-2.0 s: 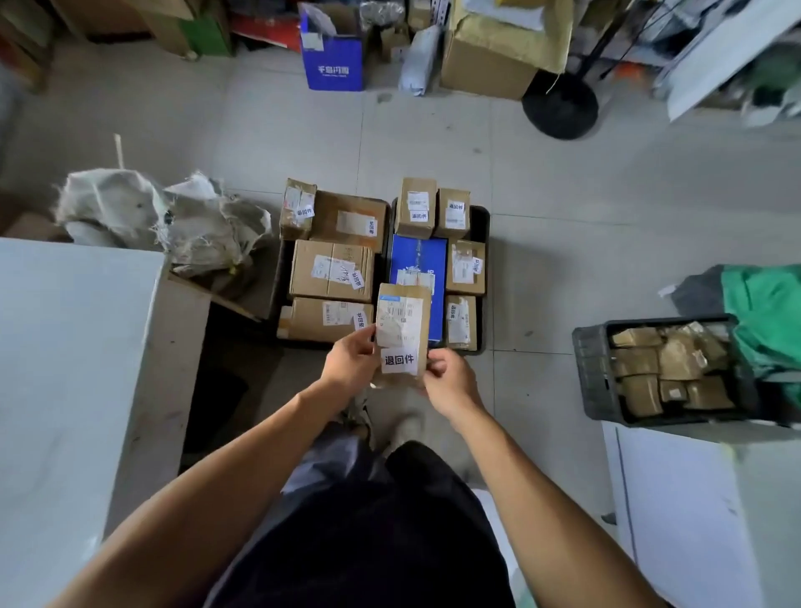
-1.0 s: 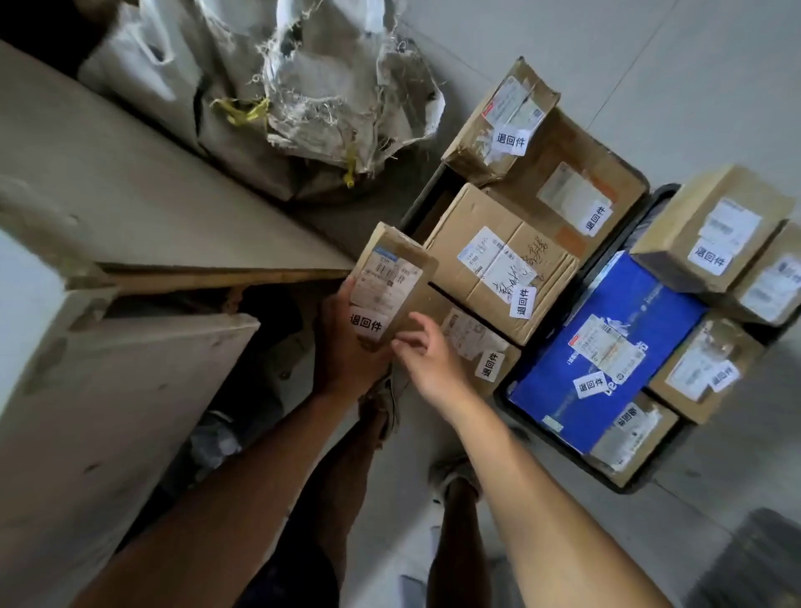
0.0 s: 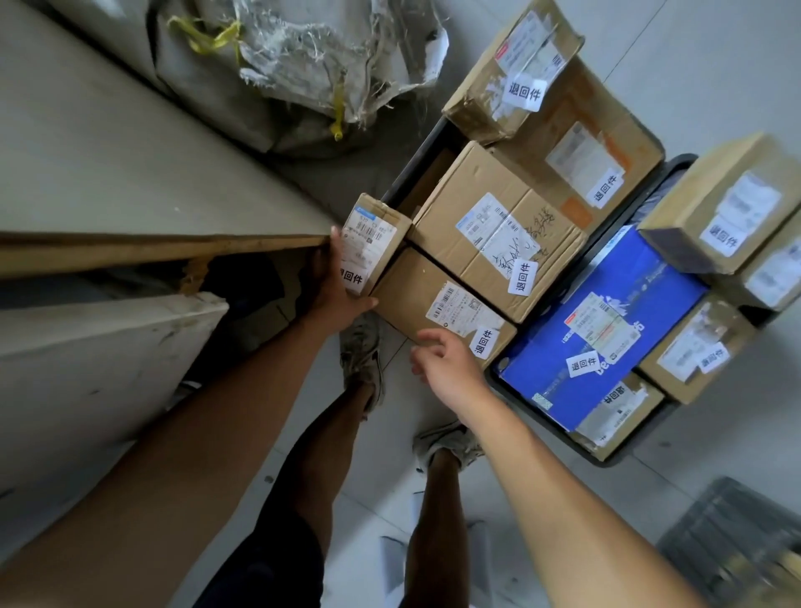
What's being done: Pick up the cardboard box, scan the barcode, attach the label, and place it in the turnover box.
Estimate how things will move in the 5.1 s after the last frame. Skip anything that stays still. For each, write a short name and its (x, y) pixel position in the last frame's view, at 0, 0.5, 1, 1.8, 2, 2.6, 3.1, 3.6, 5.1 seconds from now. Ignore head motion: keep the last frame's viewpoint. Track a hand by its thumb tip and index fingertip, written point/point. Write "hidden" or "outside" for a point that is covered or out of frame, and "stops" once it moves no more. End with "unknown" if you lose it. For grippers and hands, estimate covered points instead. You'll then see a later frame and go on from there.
small cardboard box with blue-marked shipping label: (369, 244) (361, 293) hidden hidden hidden hidden hidden hidden hidden
left hand: (377, 301)/(332, 224) (397, 396)/(378, 349) unknown
right hand: (414, 349)/(414, 337) (503, 446)/(498, 420) unknown

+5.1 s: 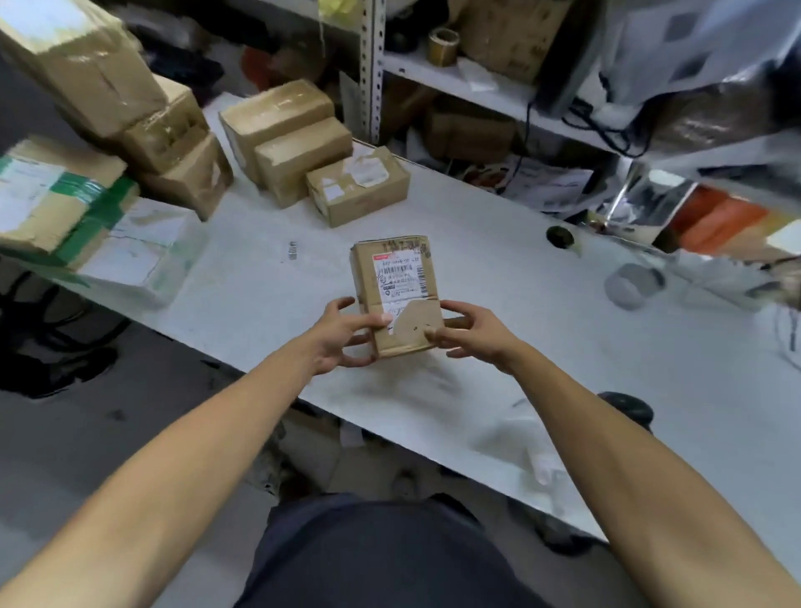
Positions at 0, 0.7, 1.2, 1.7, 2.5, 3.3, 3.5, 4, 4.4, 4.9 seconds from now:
cardboard box with torn red-marked shipping label: (398, 295) (507, 338) (468, 303) (460, 310) (446, 317) stops
black handheld barcode scanner: (626, 411) (627, 442) (624, 313) (619, 306) (628, 447) stops
roll of white labels with trailing backing paper: (538, 445) (538, 445) (538, 445) (538, 445) (538, 445) (531, 413) (545, 403) (534, 405) (537, 388) (556, 384)
white sticker with black characters: hidden hidden hidden hidden hidden (522, 406) (544, 391) (528, 411) (494, 336) (448, 348)
left hand: (389, 322)/(362, 304) (506, 364)/(472, 330) (470, 329)/(439, 312) (458, 332)/(440, 324) (558, 392)/(544, 356) (508, 404)/(508, 379) (549, 413)/(546, 384) (532, 391)/(524, 388) (485, 336)/(474, 332) (445, 359)/(439, 337)
right hand: (426, 331)/(435, 306) (623, 441)/(626, 447) (617, 312)/(619, 322) (611, 306)/(612, 311) (616, 442)/(627, 450) (532, 404)/(535, 405) (549, 387)/(544, 401) (542, 405)/(540, 404) (538, 388)/(550, 391) (547, 366)/(575, 346)

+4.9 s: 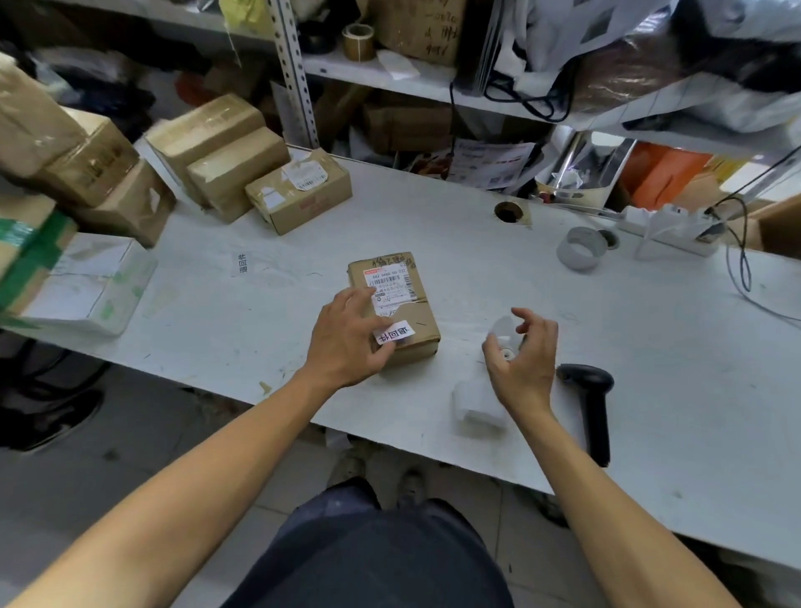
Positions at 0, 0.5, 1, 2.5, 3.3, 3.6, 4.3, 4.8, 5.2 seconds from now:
cardboard box with torn red-marked shipping label: (394, 305) (394, 305) (391, 302) (757, 413) outside outside outside outside outside
roll of white labels with trailing backing paper: (503, 352) (492, 389) stops
white sticker with black characters: (394, 333) (383, 341) (371, 350) (768, 486) outside outside outside outside outside
left hand: (391, 345)/(386, 325) (391, 337)/(378, 324) (376, 339)/(372, 298) (710, 432)/(733, 411) outside outside outside outside outside
right hand: (490, 336)/(514, 312) (429, 305)/(417, 307) (394, 345)/(389, 337) (767, 501)/outside outside outside outside outside outside

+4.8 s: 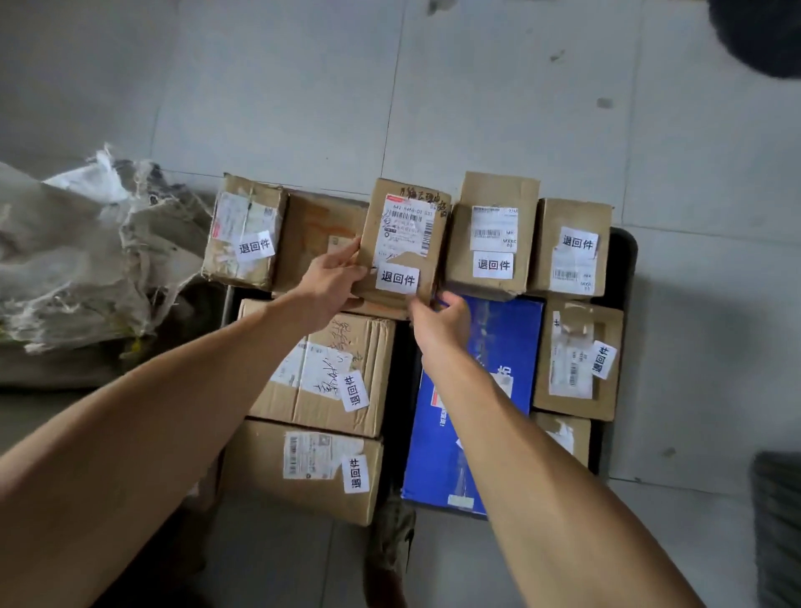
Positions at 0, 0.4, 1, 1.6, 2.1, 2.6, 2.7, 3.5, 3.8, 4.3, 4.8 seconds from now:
white sticker with black characters: (397, 278) (406, 298) outside hidden hidden hidden hidden hidden hidden hidden hidden
left hand: (361, 275)/(362, 242) (370, 297)/(377, 268) unknown
right hand: (408, 295)/(426, 295) (415, 329)/(435, 312) outside unknown

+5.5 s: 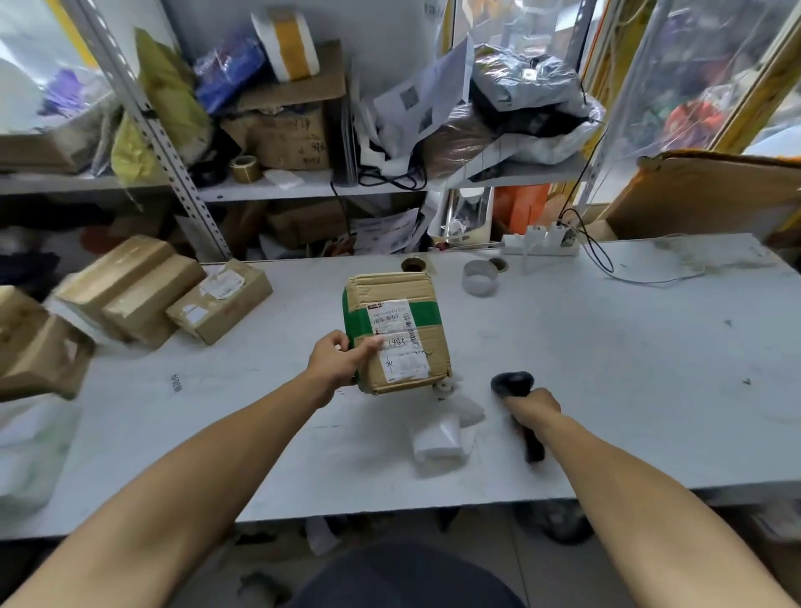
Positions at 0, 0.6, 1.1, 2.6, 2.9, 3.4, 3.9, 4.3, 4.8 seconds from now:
cardboard box with green tape: (397, 330) (350, 317) (340, 333) (333, 355) stops
black handheld barcode scanner: (521, 407) (419, 280) (403, 284) (506, 398) (506, 383) stops
roll of white labels with trailing backing paper: (444, 404) (444, 404) (444, 404) (444, 404) (441, 394) (427, 385) (433, 384) (438, 389) (429, 408)
white sticker with black characters: hidden hidden hidden hidden hidden (419, 380) (424, 384) (385, 347) (355, 377)
left hand: (378, 338)/(349, 347) (333, 323)/(311, 338) (319, 336)/(301, 352) (413, 399)/(415, 373) (434, 443)/(439, 421) (409, 397)/(388, 412) (424, 376)/(426, 370) (372, 351)/(376, 361) (346, 378)/(334, 380)
right hand: (502, 395)/(514, 413) (398, 275)/(401, 287) (379, 280)/(382, 296) (490, 391)/(512, 401) (455, 385)/(454, 366) (426, 372)/(437, 372) (425, 372)/(426, 376) (438, 383)/(451, 378) (352, 369)/(340, 353)

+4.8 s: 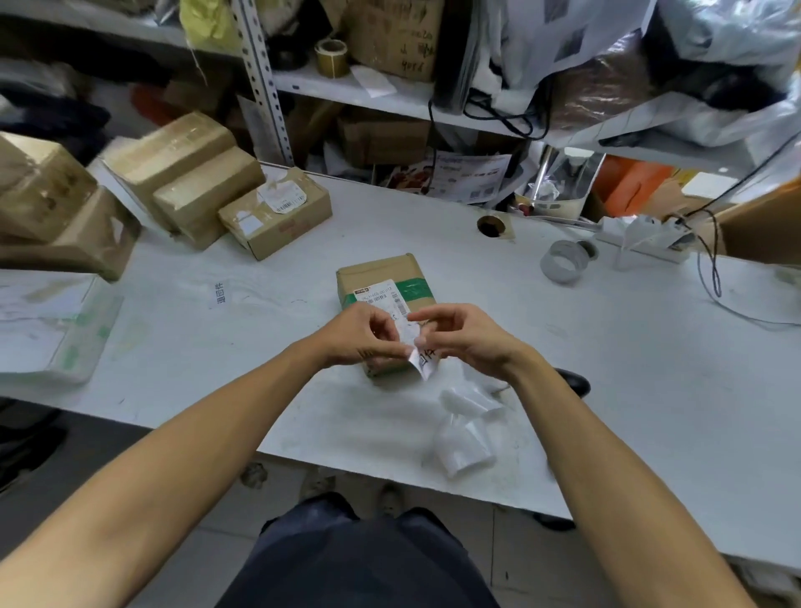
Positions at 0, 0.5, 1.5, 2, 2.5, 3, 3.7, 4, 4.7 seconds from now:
cardboard box with green tape: (388, 307) (389, 313) outside outside outside outside outside outside outside
white sticker with black characters: (421, 355) (405, 332) outside outside outside outside outside outside hidden
left hand: (410, 353)/(395, 350) (362, 335)/(356, 308) outside outside outside outside outside outside outside
right hand: (420, 346)/(409, 324) (412, 343)/(433, 310) outside outside outside outside outside outside outside

